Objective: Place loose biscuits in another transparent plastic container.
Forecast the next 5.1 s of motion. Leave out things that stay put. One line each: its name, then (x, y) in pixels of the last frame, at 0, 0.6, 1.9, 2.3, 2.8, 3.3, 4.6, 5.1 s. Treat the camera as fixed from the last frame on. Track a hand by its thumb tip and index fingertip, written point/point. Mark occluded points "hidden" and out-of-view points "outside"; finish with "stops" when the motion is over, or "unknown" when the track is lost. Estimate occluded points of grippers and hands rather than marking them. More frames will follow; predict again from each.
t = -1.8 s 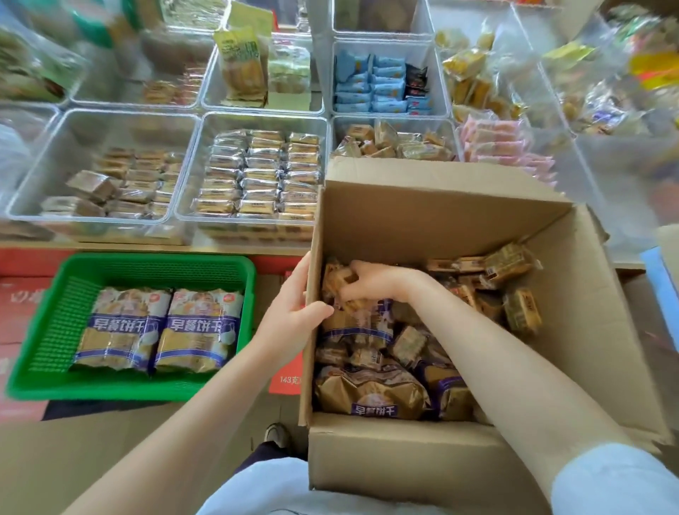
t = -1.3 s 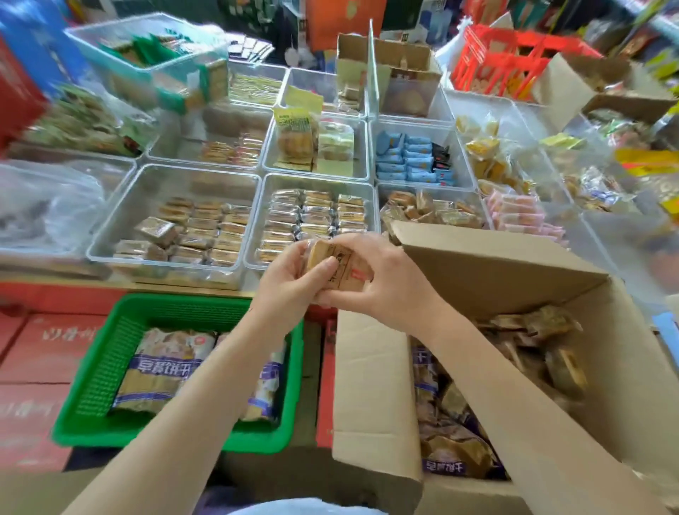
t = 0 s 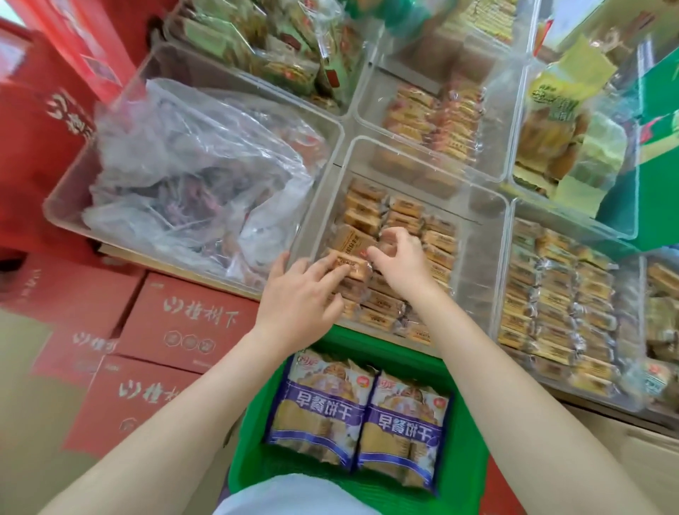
small wrapped brown biscuit pack: hidden hidden hidden hidden hidden outside (356, 228) (358, 232)
left hand: (341, 291)/(344, 262) (336, 292)/(339, 252) outside outside outside outside (351, 283)/(337, 242) (356, 291)/(341, 251)
right hand: (368, 244)/(375, 233) (356, 256)/(361, 236) outside outside/(666, 496) (648, 505)/(640, 463) outside (359, 232)/(355, 220) (402, 276)/(394, 252)

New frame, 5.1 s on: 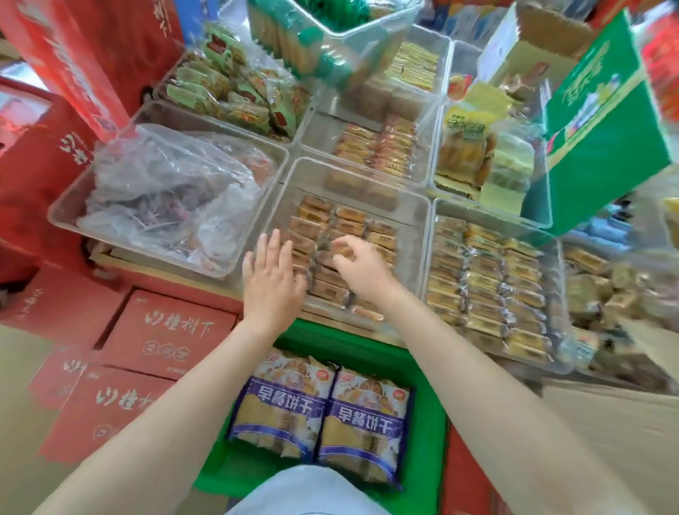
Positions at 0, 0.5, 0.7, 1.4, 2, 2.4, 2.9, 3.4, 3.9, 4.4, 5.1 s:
small wrapped brown biscuit pack: hidden hidden hidden (553, 428) outside (423, 328) (346, 217) (306, 216) stops
left hand: (297, 270)/(286, 239) outside/(670, 452) outside outside/(670, 446) outside (421, 304)/(442, 327) (296, 242)/(283, 222) (295, 259)/(282, 222) (288, 266)/(280, 239) outside/(635, 503) outside
right hand: (331, 252)/(327, 237) outside outside (549, 425)/(542, 431) outside (486, 315)/(462, 315) (344, 228)/(351, 218) (308, 208)/(313, 206) (358, 265)/(350, 260) outside outside

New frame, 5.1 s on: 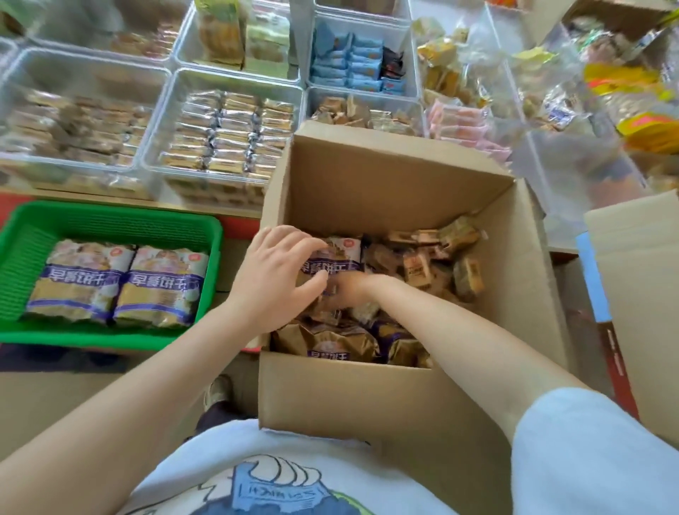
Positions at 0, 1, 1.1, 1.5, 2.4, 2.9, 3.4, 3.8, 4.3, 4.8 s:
small wrapped brown biscuit pack: hidden (167, 125) (111, 121) outside (49, 100) (48, 94) stops
small wrapped brown biscuit pack: hidden hidden hidden hidden hidden hidden hidden (297, 305) (307, 265) (234, 139)
left hand: (327, 266)/(324, 245) (149, 128)/(146, 102) (92, 123)/(91, 94) outside (15, 125)/(5, 97) (54, 165)/(62, 157) (301, 245)/(275, 199) (295, 248)/(288, 210) (298, 250)/(290, 212) (201, 120)/(220, 131)
right hand: (326, 306)/(327, 293) (196, 115)/(189, 122) (139, 112)/(138, 119) outside (41, 100)/(52, 83) (100, 134)/(99, 147) (304, 166)/(295, 176) (302, 298)/(308, 291) (304, 253)/(304, 256) (248, 113)/(233, 119)

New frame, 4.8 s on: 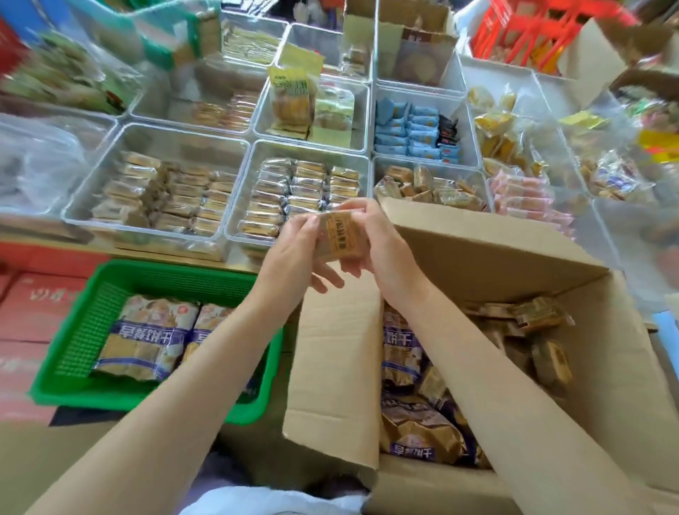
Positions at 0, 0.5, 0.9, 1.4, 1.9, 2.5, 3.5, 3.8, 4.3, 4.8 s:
small wrapped brown biscuit pack: (341, 236) (128, 178) (156, 134) (144, 155) stops
small wrapped brown biscuit pack: hidden hidden hidden hidden hidden hidden (482, 326) (399, 282) (79, 171) (146, 116)
left hand: (316, 221)/(329, 228) (103, 174)/(112, 163) (107, 192)/(104, 174) (107, 195)/(108, 181) (152, 256)/(159, 238) (441, 367)/(441, 349) (460, 357)/(436, 303) (391, 290)/(368, 258) (105, 176)/(105, 154) (132, 181)/(122, 151)
right hand: (363, 217)/(344, 219) (137, 184)/(142, 175) (162, 140)/(162, 129) (160, 164)/(152, 140) (184, 194)/(184, 203) (499, 344)/(489, 342) (472, 306)/(460, 296) (411, 269)/(401, 252) (133, 201)/(140, 189) (179, 139)/(184, 132)

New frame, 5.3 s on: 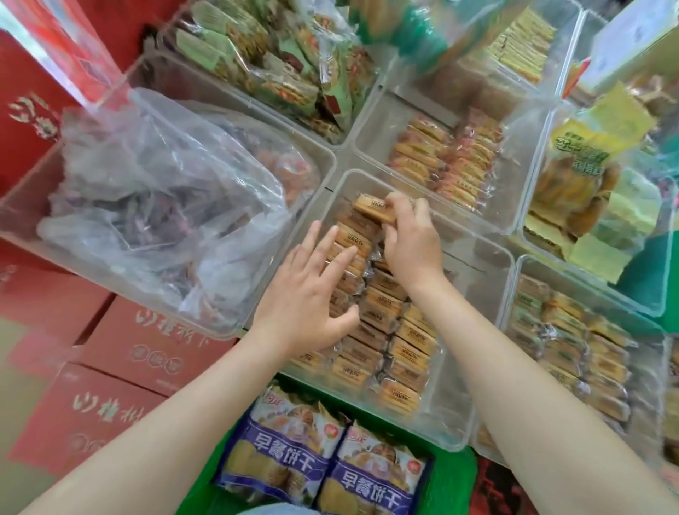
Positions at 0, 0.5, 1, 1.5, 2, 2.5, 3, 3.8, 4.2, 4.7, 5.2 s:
small wrapped brown biscuit pack: (376, 209) (367, 197) (386, 209) (418, 222) (385, 210) (377, 213) (363, 209) stops
small wrapped brown biscuit pack: hidden hidden hidden hidden hidden hidden hidden outside outside outside (466, 494)
left hand: (358, 303)/(351, 244) (357, 303)/(350, 248) (373, 276)/(364, 219) (395, 261)/(377, 218) (391, 260)/(382, 205) (394, 268)/(369, 198) (472, 333)/(456, 311) outside outside outside (365, 484)/(366, 421)
right hand: (389, 224)/(387, 201) (385, 219)/(387, 201) (386, 225)/(397, 208) (418, 238)/(431, 215) (397, 227)/(392, 206) (395, 219)/(383, 203) (507, 330)/(487, 332) outside outside outside outside/(491, 491)

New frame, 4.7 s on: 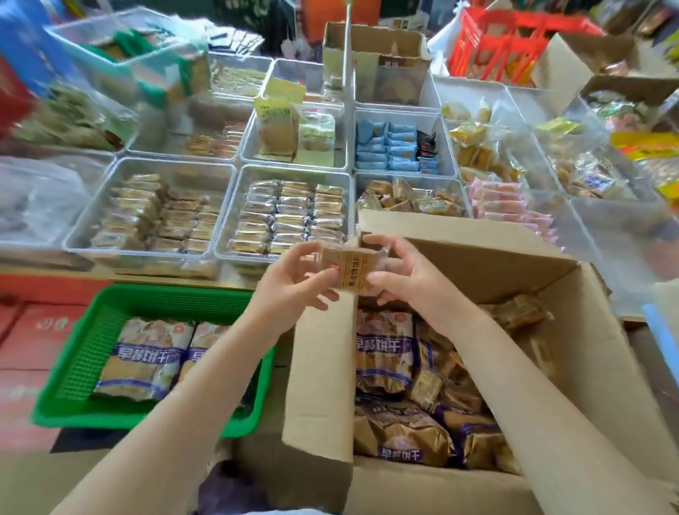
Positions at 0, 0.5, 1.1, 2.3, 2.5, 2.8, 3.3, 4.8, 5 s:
small wrapped brown biscuit pack: (351, 269) (128, 222) (133, 244) hidden hidden hidden hidden (137, 249) (137, 249)
small wrapped brown biscuit pack: hidden hidden hidden (569, 474) (570, 464) (600, 430) (451, 360) (150, 241) (150, 241)
left hand: (349, 271)/(336, 251) (108, 260)/(102, 231) (101, 289)/(87, 242) (499, 429)/(472, 423) (501, 413)/(472, 419) (516, 414)/(497, 374) (428, 340)/(415, 330) (113, 270)/(113, 243) (144, 244)/(159, 245)
right hand: (372, 275)/(367, 246) (142, 231)/(151, 221) (138, 246)/(138, 244) (473, 369)/(469, 372) (523, 452)/(524, 437) (537, 384)/(508, 386) (450, 338)/(429, 339) (142, 230)/(152, 227) (179, 223)/(166, 229)

